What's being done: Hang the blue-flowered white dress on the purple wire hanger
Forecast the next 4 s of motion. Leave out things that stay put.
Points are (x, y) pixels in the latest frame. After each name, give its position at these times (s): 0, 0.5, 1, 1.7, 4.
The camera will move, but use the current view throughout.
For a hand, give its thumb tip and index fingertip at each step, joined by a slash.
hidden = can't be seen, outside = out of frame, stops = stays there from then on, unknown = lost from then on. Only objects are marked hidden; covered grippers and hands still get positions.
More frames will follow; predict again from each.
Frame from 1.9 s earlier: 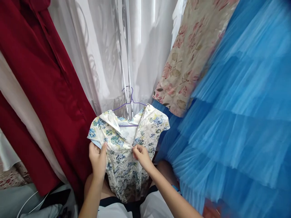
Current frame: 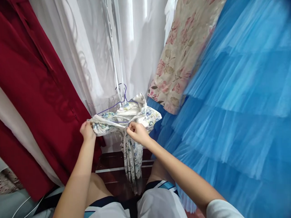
blue-flowered white dress: (131, 134) (141, 148) (148, 158) (126, 153) (131, 146)
left hand: (92, 121)/(92, 121) (122, 131)/(123, 129) (139, 148)/(140, 152) (99, 141)/(99, 142) (94, 123)/(96, 122)
right hand: (129, 130)/(131, 133) (147, 143)/(146, 142) (143, 136)/(143, 139) (136, 120)/(138, 122) (163, 106)/(155, 110)

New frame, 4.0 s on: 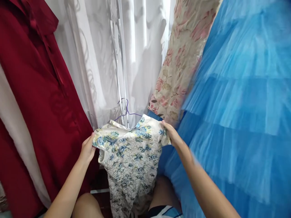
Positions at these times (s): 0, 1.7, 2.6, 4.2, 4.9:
blue-flowered white dress: (132, 160) (119, 168) (127, 159) (134, 176) (145, 165)
purple wire hanger: (128, 118) (113, 124) stops
left hand: (96, 134)/(98, 134) (111, 178)/(114, 172) (129, 175)/(130, 179) (117, 148)/(118, 151) (131, 165)/(130, 168)
right hand: (163, 120)/(155, 123) (129, 160)/(131, 162) (121, 135)/(122, 143) (131, 169)/(131, 166) (152, 135)/(153, 134)

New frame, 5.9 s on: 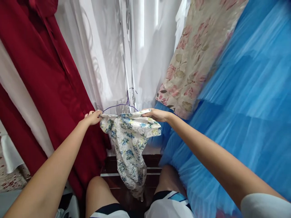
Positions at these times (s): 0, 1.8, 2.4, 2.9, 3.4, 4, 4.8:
blue-flowered white dress: (130, 145) (96, 183) (143, 148) (140, 150) (144, 151) (137, 155) (143, 145)
purple wire hanger: (127, 110) (104, 144) (139, 103) (136, 110) (136, 107) (138, 112) (138, 112)
left hand: (103, 118)/(103, 117) (134, 131)/(128, 131) (86, 153)/(84, 152) unknown
right hand: (143, 118)/(140, 116) (140, 134)/(138, 139) (170, 109)/(167, 110) (167, 112)/(164, 115) (169, 107)/(166, 111) (141, 153)/(142, 153) (146, 132)/(147, 136)

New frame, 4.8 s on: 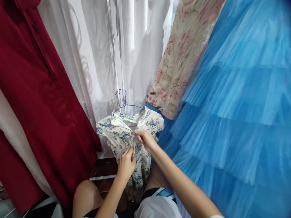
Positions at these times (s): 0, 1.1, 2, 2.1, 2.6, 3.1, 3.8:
blue-flowered white dress: (132, 144) (128, 143) (139, 171) (138, 169) (141, 176) (122, 155) (118, 145)
right hand: (134, 131)/(136, 136) (129, 134)/(132, 137) (135, 145)/(136, 151) (136, 142)/(136, 148) (146, 155)/(142, 155) (136, 129)/(130, 123) (145, 126)/(147, 114)

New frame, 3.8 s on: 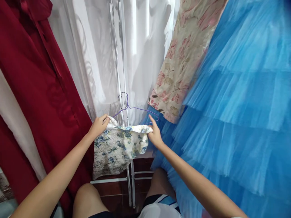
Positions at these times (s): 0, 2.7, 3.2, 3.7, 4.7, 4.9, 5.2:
blue-flowered white dress: (118, 148) hidden hidden (118, 157) (119, 152) (124, 157) (125, 153)
purple wire hanger: (129, 115) hidden hidden (119, 115) stops

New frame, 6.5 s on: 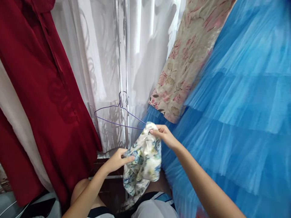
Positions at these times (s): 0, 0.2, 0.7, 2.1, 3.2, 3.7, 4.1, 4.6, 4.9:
blue-flowered white dress: (143, 160) (140, 148) (127, 154) (126, 150) (129, 145) (86, 182) (114, 158) (122, 152) (122, 157)
purple wire hanger: (120, 114) (120, 114) (120, 114) (118, 108) (115, 107) (96, 146) (125, 120) (126, 113) (126, 117)
left hand: (135, 159)/(134, 162) (126, 146)/(124, 151) (98, 135)/(98, 137) (106, 113)/(105, 113) (105, 114)/(105, 115) unknown
right hand: (150, 131)/(148, 134) (144, 112)/(146, 116) (138, 116)/(139, 120) (147, 105)/(148, 110) (144, 99)/(141, 107) (126, 155)/(126, 126) (145, 140)/(148, 123) (144, 129)/(146, 111) (153, 131)/(156, 118)

